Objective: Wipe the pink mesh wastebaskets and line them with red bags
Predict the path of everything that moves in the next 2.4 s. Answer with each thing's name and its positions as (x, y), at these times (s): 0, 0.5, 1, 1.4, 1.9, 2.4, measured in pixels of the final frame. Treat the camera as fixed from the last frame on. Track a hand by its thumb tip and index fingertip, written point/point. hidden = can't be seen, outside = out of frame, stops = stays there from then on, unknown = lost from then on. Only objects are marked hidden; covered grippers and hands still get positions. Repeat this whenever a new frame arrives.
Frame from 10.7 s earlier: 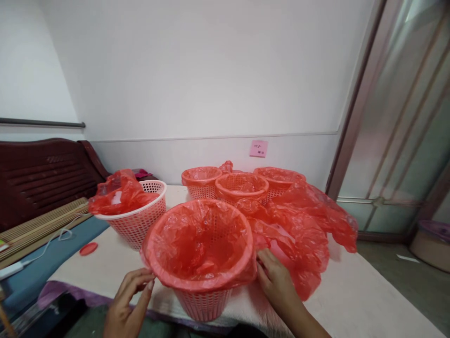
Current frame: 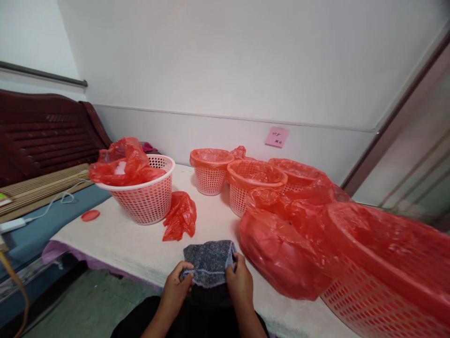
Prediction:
grey cleaning cloth: (209, 264) (214, 271) (211, 272) (211, 271) (213, 273) (215, 275)
left hand: (193, 271)/(193, 268) (205, 294)/(205, 298) (189, 267)/(190, 282) (196, 255)/(195, 267) (199, 262)/(194, 271) (201, 277)/(200, 260)
right hand: (232, 265)/(232, 255) (248, 265)/(246, 258) (233, 278)/(225, 262) (234, 279)/(226, 262) (242, 278)/(232, 264) (245, 271)/(238, 258)

